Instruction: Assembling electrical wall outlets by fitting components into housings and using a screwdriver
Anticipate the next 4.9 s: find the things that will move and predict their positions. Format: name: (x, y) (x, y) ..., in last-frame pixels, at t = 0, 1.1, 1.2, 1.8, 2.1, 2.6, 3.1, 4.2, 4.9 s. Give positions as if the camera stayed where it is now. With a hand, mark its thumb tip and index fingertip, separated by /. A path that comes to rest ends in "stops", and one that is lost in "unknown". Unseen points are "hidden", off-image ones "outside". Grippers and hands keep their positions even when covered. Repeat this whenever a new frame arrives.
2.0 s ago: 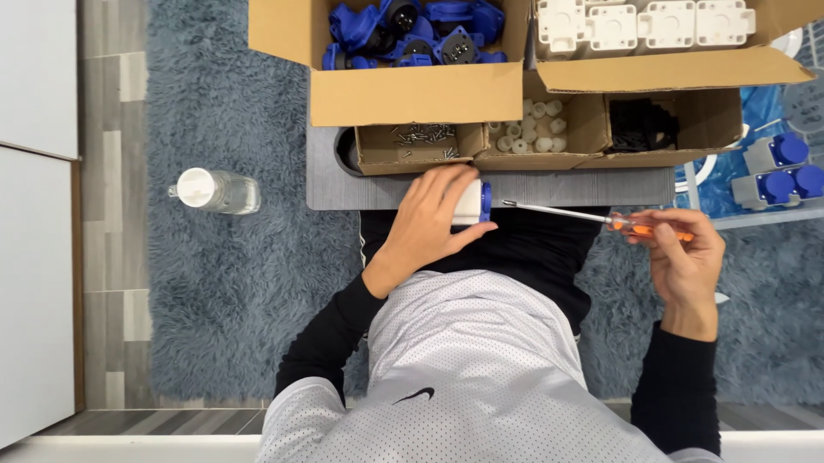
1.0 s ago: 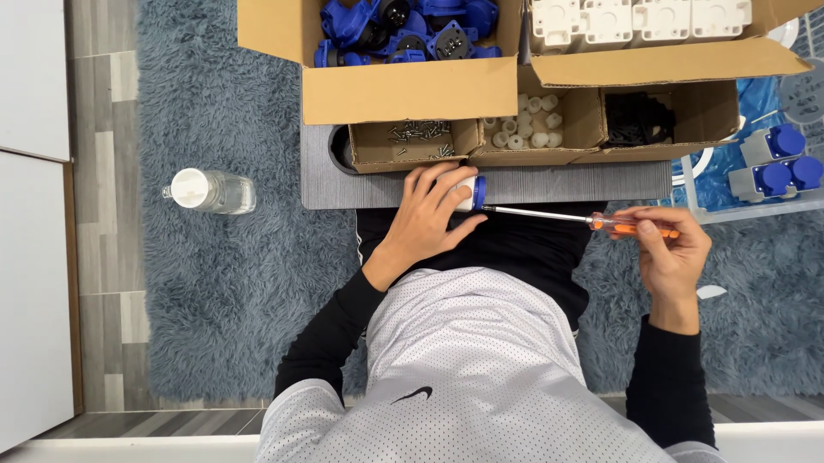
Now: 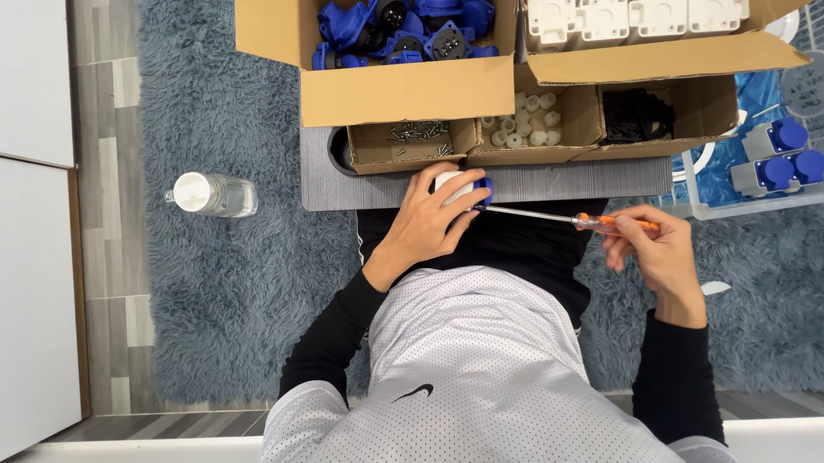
right hand: (620, 218)/(609, 219) (615, 235)/(623, 217) (612, 239)/(624, 216) (620, 230)/(625, 216) (618, 212)/(606, 211) (614, 227)/(613, 208) (610, 235)/(621, 213) (612, 227)/(614, 213) (609, 233)/(621, 230)

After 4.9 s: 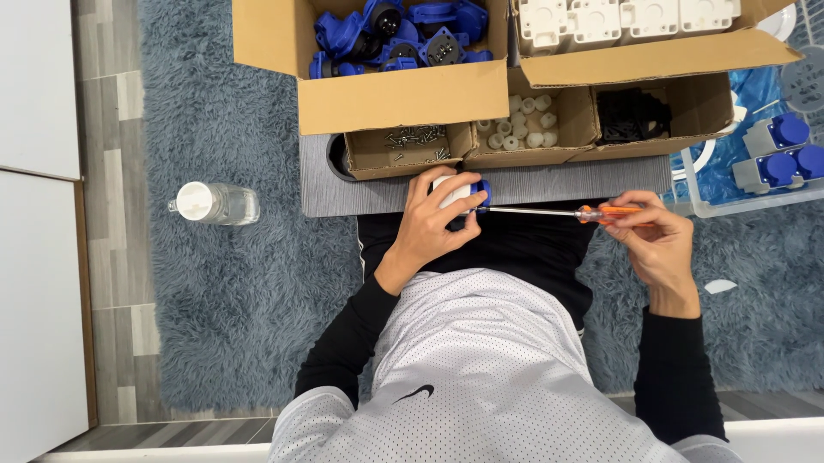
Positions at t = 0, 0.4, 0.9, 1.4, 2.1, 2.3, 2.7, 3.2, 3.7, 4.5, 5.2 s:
orange-handled screwdriver: (569, 213) (571, 218) (580, 214) (596, 207) (587, 210) (588, 215) (583, 216) (581, 218) (579, 218) (570, 217) (570, 219)
white outlet housing: (452, 193) (453, 191) (449, 193) (453, 197) (461, 201) stops
left hand: (473, 210)/(484, 196) (475, 210)/(486, 195) (479, 206)/(482, 196) (431, 156)/(416, 166) (478, 217)/(472, 177) (480, 221)/(479, 196) (484, 220)/(482, 197) (483, 221)/(485, 199) stops
right hand: (609, 232)/(621, 229) (623, 217)/(611, 207) (632, 227)/(637, 212) (651, 221)/(654, 207) (649, 216)/(651, 206) (645, 220)/(650, 209) (639, 220)/(643, 210) (634, 220)/(637, 210) (635, 217)/(634, 208) (616, 230)/(622, 213) (623, 216)/(625, 199)

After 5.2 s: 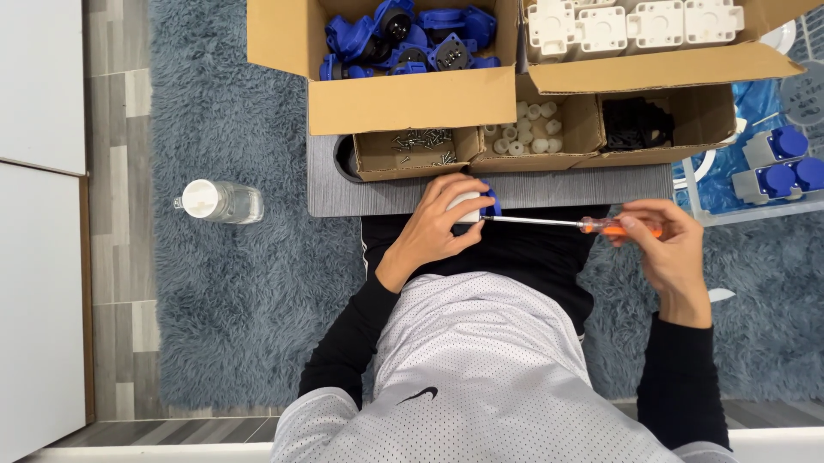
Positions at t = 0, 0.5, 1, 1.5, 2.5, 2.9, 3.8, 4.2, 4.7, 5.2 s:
right hand: (626, 222)/(629, 205) (622, 210)/(604, 212) (622, 228)/(620, 208) (622, 230)/(627, 217) (623, 206)/(608, 213) (618, 227)/(620, 210) (615, 218)/(612, 214) (607, 228)/(610, 207) (618, 241)/(624, 232) (624, 250)/(636, 245)

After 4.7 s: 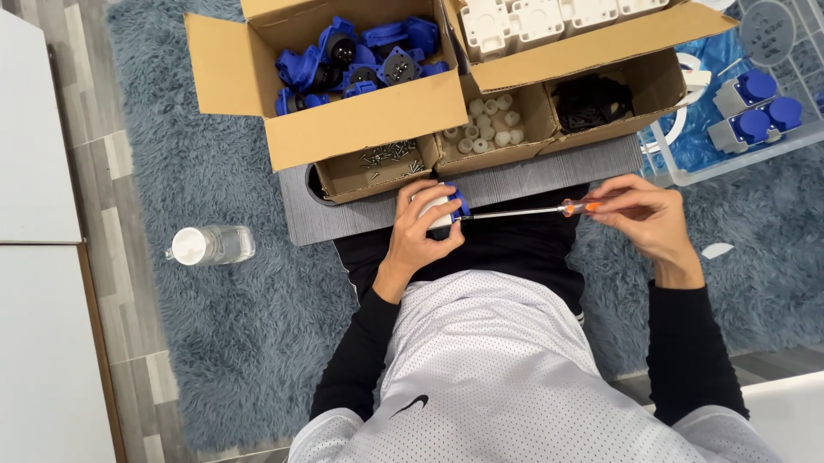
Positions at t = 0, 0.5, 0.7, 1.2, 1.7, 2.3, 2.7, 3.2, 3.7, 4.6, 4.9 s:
orange-handled screwdriver: (551, 210) (556, 212) (559, 213) (579, 189) (546, 183) (521, 174) (532, 172) stops
blue socket insert with lid: (460, 205) (450, 198) (450, 195) (459, 205) (460, 208) (429, 214) (425, 212) (422, 211) (446, 231) (393, 225) (394, 227)
left hand: (457, 224)/(460, 205) (458, 220)/(460, 211) (459, 219)/(460, 215) (428, 191)/(423, 189) (460, 234)/(465, 200) (456, 237)/(429, 212) (453, 235)/(432, 188) (454, 236)/(428, 197) (469, 264)/(443, 227) (422, 247)/(382, 217) (404, 250)/(382, 213)
right hand: (597, 220)/(600, 210) (604, 228)/(614, 221) (607, 228)/(616, 223) (619, 205)/(630, 176) (580, 196)/(586, 174) (552, 181)/(561, 162) (507, 205)/(515, 189) (454, 233)/(452, 212) (465, 217)/(451, 203) (609, 139)/(607, 128) (592, 137)/(596, 119)

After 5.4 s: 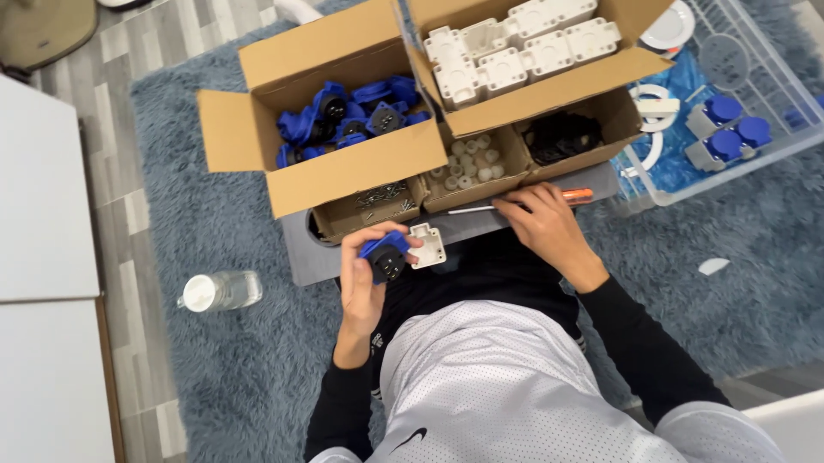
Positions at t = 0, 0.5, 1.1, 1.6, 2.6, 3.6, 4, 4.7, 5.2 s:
orange-handled screwdriver: (520, 203) (532, 228) (511, 231) (511, 241) (517, 235) (506, 249) (505, 246) (494, 262) (499, 245)
blue socket insert with lid: (386, 255) (402, 236) (414, 235) (420, 239) (416, 237) (407, 236) (410, 235) (417, 241) (385, 231)
left hand: (353, 259)/(381, 233) (368, 225)/(400, 214) (398, 220)/(420, 213) (416, 222)/(435, 225) (406, 216)/(428, 223) (390, 218)/(418, 221) (394, 215)/(422, 219) (406, 228)/(431, 226) (349, 224)/(388, 207)
right hand: (504, 211)/(497, 207) (525, 229)/(512, 219) (495, 228)/(485, 228) (489, 241)/(473, 239) (483, 235)/(478, 233) (481, 250)/(469, 244) (474, 245)/(466, 241) (473, 262)/(459, 264) (481, 245)/(473, 243)

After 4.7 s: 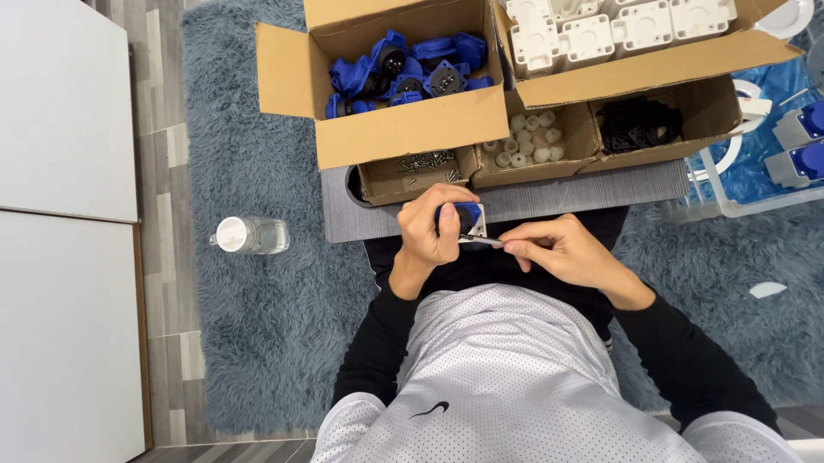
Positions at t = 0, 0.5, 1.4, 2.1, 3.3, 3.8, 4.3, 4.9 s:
orange-handled screwdriver: (534, 248) (544, 230) (521, 242) (517, 263) (546, 269) (517, 278) (554, 249) (550, 234)
blue socket insert with lid: (457, 217) (425, 203) (461, 201) (482, 225) (487, 238) (479, 228) (479, 219) (480, 215)
left hand: (448, 202)/(473, 203) (390, 191)/(431, 178) (428, 186)/(478, 164) (457, 202)/(491, 180) (461, 223)/(502, 196) (470, 247)/(484, 182) (494, 257)/(475, 184) (481, 240)/(473, 189)
right hand: (511, 245)/(496, 246) (522, 228)/(514, 226) (475, 229)/(486, 184) (478, 247)/(487, 198) (498, 267)/(520, 197) (482, 254)/(507, 201) (506, 220)/(501, 194) (509, 213)/(501, 182)

